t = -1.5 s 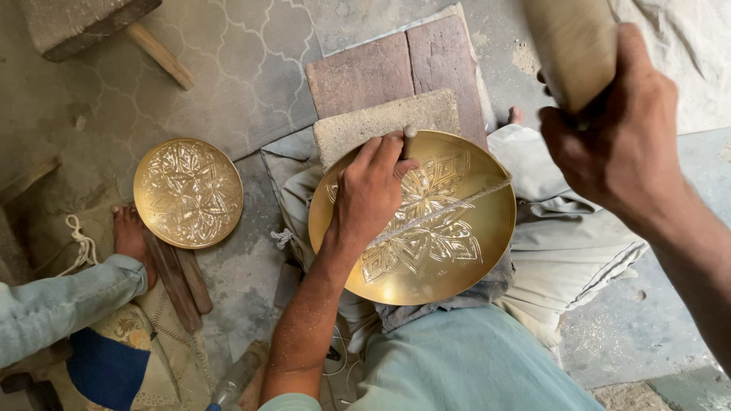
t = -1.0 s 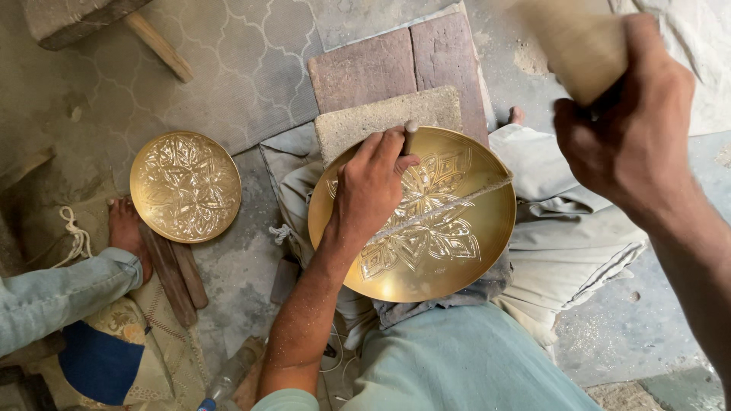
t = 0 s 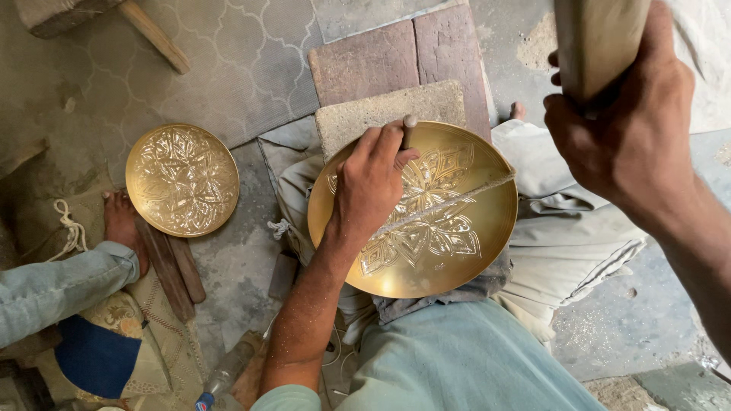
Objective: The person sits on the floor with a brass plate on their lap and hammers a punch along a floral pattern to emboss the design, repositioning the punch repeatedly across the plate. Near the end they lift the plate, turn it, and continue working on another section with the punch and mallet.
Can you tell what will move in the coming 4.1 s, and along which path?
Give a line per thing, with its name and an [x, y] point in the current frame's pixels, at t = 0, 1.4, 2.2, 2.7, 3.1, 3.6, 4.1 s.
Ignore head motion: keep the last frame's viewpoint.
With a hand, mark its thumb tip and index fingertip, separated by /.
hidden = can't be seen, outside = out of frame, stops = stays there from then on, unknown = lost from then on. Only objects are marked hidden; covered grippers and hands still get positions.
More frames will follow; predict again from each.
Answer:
wooden mallet stick: [600, 51] [532, 55] [578, 72] [531, 33] [482, 42] [471, 51] [463, 61]
slim metal punch: [407, 132] [401, 130] [376, 138] [398, 120] stops
left hand: [411, 150]/[407, 117] [410, 147]/[401, 124] [397, 149]/[378, 127] [413, 135]/[394, 107] [412, 137]/[393, 115] stops
right hand: [565, 94]/[577, 33] [559, 84]/[573, 43] [566, 138]/[615, 113] [550, 98]/[568, 32] [524, 69]/[516, 29] [555, 67]/[531, 44] [543, 57]/[519, 32]

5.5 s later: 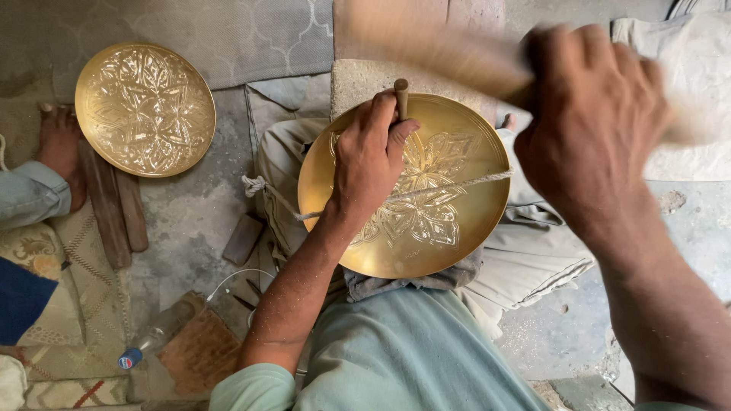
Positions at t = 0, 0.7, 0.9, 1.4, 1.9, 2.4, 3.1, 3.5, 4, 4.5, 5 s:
wooden mallet stick: [491, 66] [540, 87] [543, 179] [600, 229] [594, 134] [499, 80] [502, 96] [497, 88] [500, 89] [526, 53] [499, 54]
slim metal punch: [401, 100] [369, 170] [393, 197] [324, 156] [391, 113] [395, 115] [395, 119] [395, 121] [394, 120] [390, 116] [389, 112]
left hand: [415, 119]/[397, 99] [402, 189]/[384, 175] [411, 228]/[398, 219] [347, 170]/[333, 161] [404, 127]/[394, 101] [407, 123]/[397, 107] [412, 126]/[393, 120] [409, 125]/[395, 110] [410, 129]/[391, 123] stops
right hand: [556, 81]/[557, 64] [519, 178]/[514, 121] [485, 288]/[464, 235] [550, 249]/[567, 226] [550, 199]/[591, 158] [576, 95]/[568, 58] [578, 124]/[568, 79] [571, 103]/[559, 62] [573, 104]/[560, 76] [578, 98]/[567, 46] [565, 105]/[554, 62]

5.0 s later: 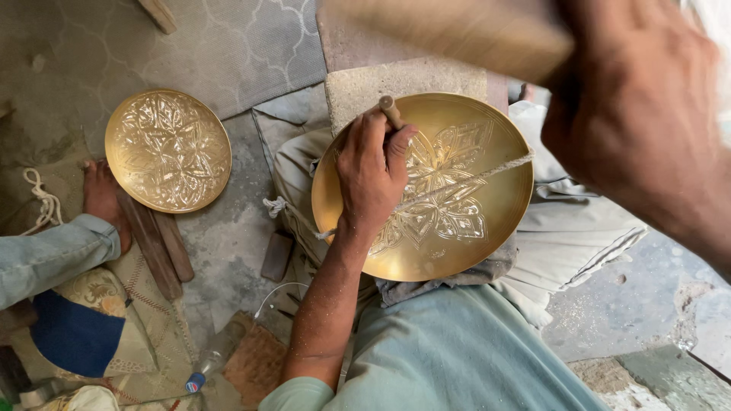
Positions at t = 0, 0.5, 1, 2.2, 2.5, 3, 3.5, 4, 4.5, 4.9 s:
wooden mallet stick: [497, 32] [530, 32] [499, 32] [479, 62] [475, 61] [476, 63] [507, 25] [541, 29] [525, 28] [472, 59]
right hand: [581, 73]/[560, 29] [551, 77]/[554, 26] [587, 54]/[552, 51] [593, 57]/[558, 35] [583, 52]/[555, 25] [586, 59]/[546, 36] [571, 54]/[531, 31] [579, 55]/[543, 33] [575, 57]/[539, 35] [565, 56]/[532, 31]

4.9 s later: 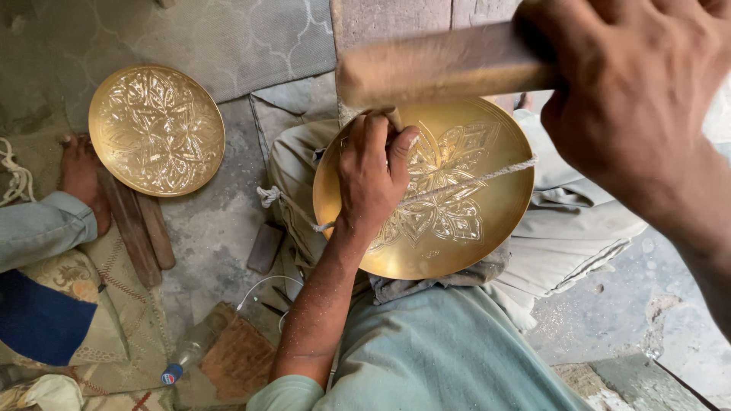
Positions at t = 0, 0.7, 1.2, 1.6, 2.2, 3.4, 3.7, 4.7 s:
wooden mallet stick: [485, 60] [487, 66] [494, 63] [657, 161] [618, 224] [605, 6] [534, 43] [531, 51]
slim metal punch: [394, 120] [394, 124] [393, 121] [271, 197] [262, 232] [417, 85] [421, 88] [424, 99]
left hand: [416, 127]/[394, 124] [415, 133]/[395, 130] [413, 134]/[394, 123] [300, 195]/[282, 187] [284, 229]/[265, 221] [426, 101]/[412, 75] [432, 101]/[416, 84] [432, 107]/[417, 80]
right hand: [576, 66]/[548, 38] [577, 78]/[554, 41] [591, 95]/[576, 59] [603, 191]/[636, 181] [578, 213]/[589, 210] [645, 61]/outside [635, 35]/outside [661, 67]/[596, 11]

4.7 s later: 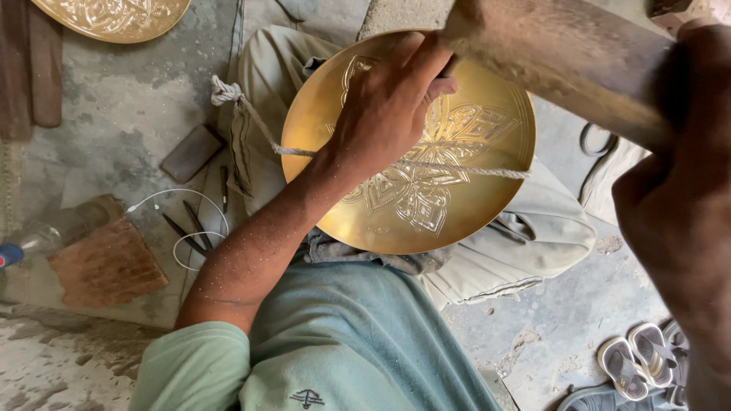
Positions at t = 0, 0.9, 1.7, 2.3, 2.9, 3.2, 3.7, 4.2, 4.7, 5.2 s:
wooden mallet stick: [583, 66] [573, 67] [556, 65] [568, 83] [710, 78] [705, 98] [606, 90] [659, 99] [596, 90] [602, 91]
slim metal punch: [449, 66] [444, 66] [434, 70] [433, 76] [480, 86] [479, 84] [471, 85] [462, 87] [458, 91] [457, 83]
left hand: [451, 80]/[455, 40] [451, 84]/[447, 38] [443, 85]/[436, 45] [441, 91]/[439, 50] [477, 113]/[479, 71] [468, 111]/[483, 69] [464, 114]/[477, 69] [456, 113]/[465, 78] [452, 115]/[458, 83] [453, 110]/[459, 73]
right hand: [676, 139]/[672, 51] [667, 143]/[681, 47] [642, 130]/[653, 63] [663, 150]/[657, 93] [679, 164]/[688, 120] [666, 149]/[680, 105] [655, 140]/[674, 94] [646, 139]/[661, 85] [630, 147]/[646, 99] [643, 147]/[654, 88]

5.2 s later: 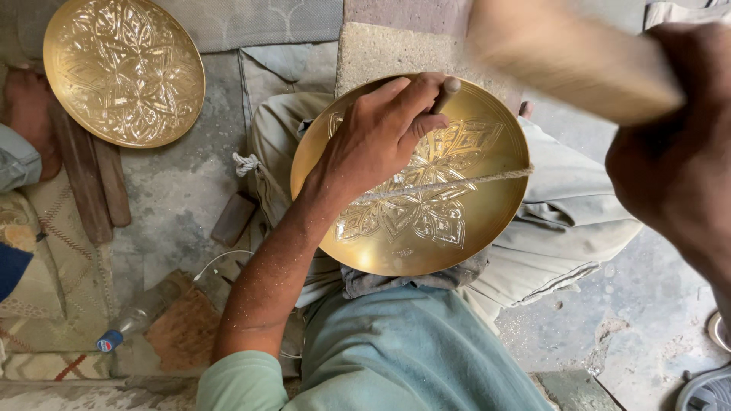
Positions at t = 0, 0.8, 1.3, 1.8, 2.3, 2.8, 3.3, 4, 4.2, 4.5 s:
wooden mallet stick: [588, 66] [612, 67] [565, 86] [563, 86] [646, 153] [608, 221] [608, 220] [616, 201] [668, 96] [503, 75]
slim metal punch: [442, 98] [435, 94] [424, 99] [291, 147] [156, 195] hidden hidden hidden hidden hidden
metal punch with tan shaft: hidden hidden hidden hidden hidden hidden [210, 219] [383, 91] [393, 93] [394, 96]
left hand: [446, 123]/[441, 89] [441, 119]/[432, 87] [435, 117]/[420, 92] [434, 113]/[424, 81] [194, 193]/[157, 182] [274, 234]/[261, 223] [235, 208]/[219, 210] [417, 94]/[395, 86] [420, 97]/[398, 86] [414, 107]/[402, 104]
right hand: [654, 107]/[639, 50] [645, 116]/[645, 54] [649, 116]/[660, 38] [653, 132]/[642, 92] [607, 194]/[632, 183] [570, 226]/[598, 215] [567, 223]/[594, 211] [570, 219]/[610, 210] [609, 185]/[679, 131] [621, 77]/[590, 18]

